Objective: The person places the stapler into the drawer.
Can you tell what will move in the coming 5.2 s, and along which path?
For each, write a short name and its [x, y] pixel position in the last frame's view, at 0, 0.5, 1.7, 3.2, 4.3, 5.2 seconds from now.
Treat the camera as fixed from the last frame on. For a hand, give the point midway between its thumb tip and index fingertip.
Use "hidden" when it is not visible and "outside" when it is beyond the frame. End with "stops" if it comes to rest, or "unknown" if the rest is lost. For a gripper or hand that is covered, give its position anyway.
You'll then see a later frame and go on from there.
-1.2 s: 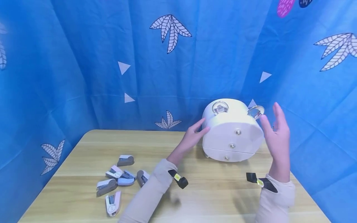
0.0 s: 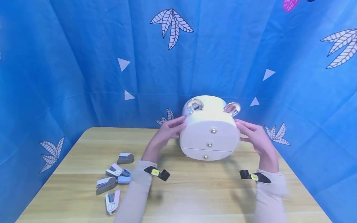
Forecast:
white bear-eared drawer organizer: [209, 127] [184, 127] [177, 127] stops
white arched drawer: [213, 131] [187, 131] [181, 131] [181, 144] [181, 150] [182, 151]
white rectangular drawer: [209, 144] [185, 145] [178, 146] hidden hidden hidden
left hand: [184, 121] [158, 121] [155, 117] [154, 118] unknown
right hand: [235, 122] [209, 123] [189, 135] [179, 157] [178, 164] [179, 165]

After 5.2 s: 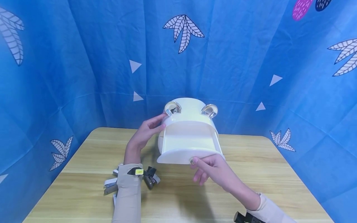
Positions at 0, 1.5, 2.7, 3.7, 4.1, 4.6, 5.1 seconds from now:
gray mini stapler: [153, 180] [153, 180] [153, 173] [143, 136] [156, 121] [179, 130] [178, 136]
left hand: [164, 120] [138, 141] [150, 176] [142, 138] [157, 124] [180, 133] [178, 139]
right hand: [189, 166] [207, 111] stops

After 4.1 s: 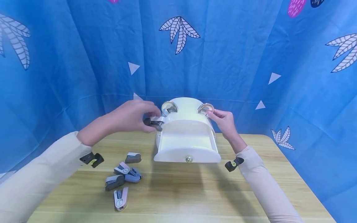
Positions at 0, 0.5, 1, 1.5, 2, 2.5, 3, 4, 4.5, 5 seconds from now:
gray mini stapler: [155, 122] [178, 130] [177, 136] [174, 139] stops
gray mini stapler: [133, 158] [133, 158] [133, 158] [133, 158] [133, 158] [133, 158] [133, 158] [133, 150] [139, 127] [163, 121]
left hand: [155, 125] [179, 134] [177, 140] [176, 138] [167, 132] [141, 140] [132, 153] [130, 151] [136, 128] [159, 120]

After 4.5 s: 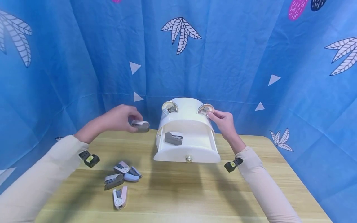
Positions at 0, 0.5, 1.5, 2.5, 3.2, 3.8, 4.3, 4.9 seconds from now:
gray mini stapler: [141, 126] [165, 122] [199, 134] [196, 139] [195, 135] stops
left hand: [137, 127] [160, 120] [195, 132] [195, 133] [188, 129] [188, 150] [191, 175] [193, 165]

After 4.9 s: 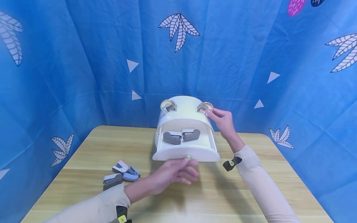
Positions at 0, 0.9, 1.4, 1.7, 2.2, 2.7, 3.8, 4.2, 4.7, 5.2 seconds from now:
white arched drawer: [186, 149] [187, 143] [187, 138] [186, 135] [186, 130] stops
white rectangular drawer: hidden hidden [198, 147] [198, 147] [198, 147] [198, 147] [186, 145] stops
left hand: [191, 164] [192, 155] [190, 148] [190, 143] [190, 136] [189, 134] [186, 148] [186, 148] [185, 147] [186, 152]

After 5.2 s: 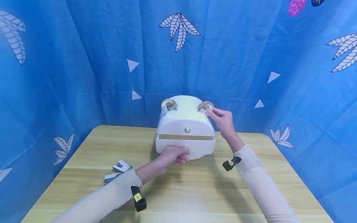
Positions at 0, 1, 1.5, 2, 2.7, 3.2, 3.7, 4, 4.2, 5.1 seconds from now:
white rectangular drawer: [186, 147] [187, 157] stops
light blue mini stapler: hidden [132, 174] [132, 174] [132, 174] [132, 174] [132, 174] [132, 174] [134, 172] [135, 170] [154, 139]
left hand: [187, 152] [189, 170] [188, 171] [180, 170] [144, 158] [134, 174] [130, 177] [132, 176] [133, 173] [153, 140]

